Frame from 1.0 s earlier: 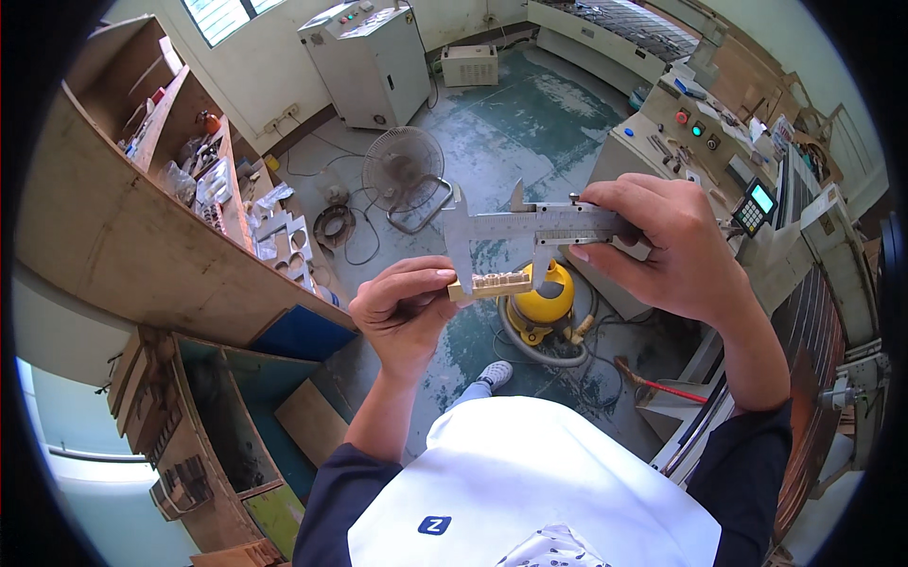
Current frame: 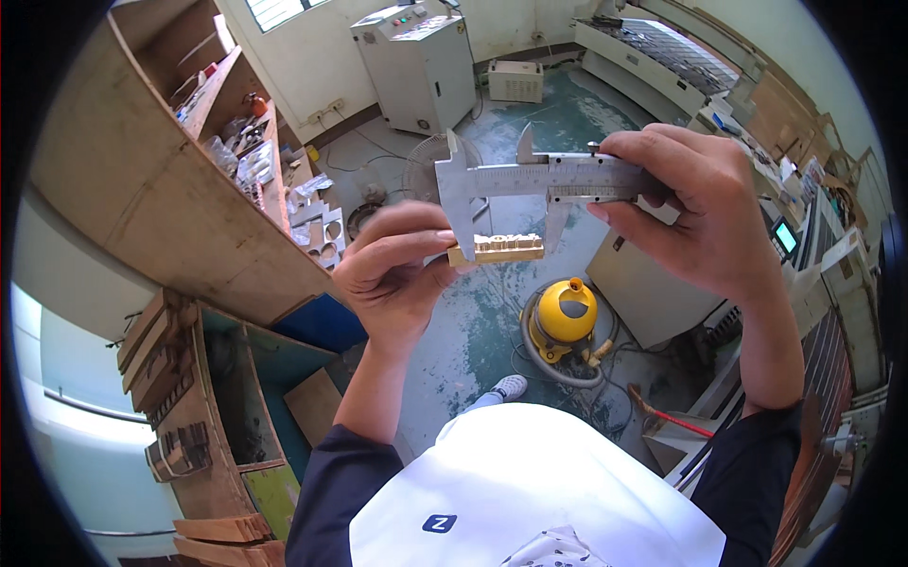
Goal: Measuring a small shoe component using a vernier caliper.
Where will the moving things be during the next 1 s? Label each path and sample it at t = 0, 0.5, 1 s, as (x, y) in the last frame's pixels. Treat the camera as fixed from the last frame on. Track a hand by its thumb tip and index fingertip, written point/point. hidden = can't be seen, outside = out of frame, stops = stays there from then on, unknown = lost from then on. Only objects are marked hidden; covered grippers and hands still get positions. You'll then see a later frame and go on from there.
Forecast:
steel vernier caliper: (548, 179) (528, 131) (568, 114)
small engraved brass block: (497, 251) (473, 220) (509, 201)
left hand: (468, 265)/(448, 235) (444, 239)/(408, 208) (480, 224)/(444, 183)
right hand: (609, 206)/(606, 155) (612, 156)/(607, 96) (650, 147)/(651, 85)

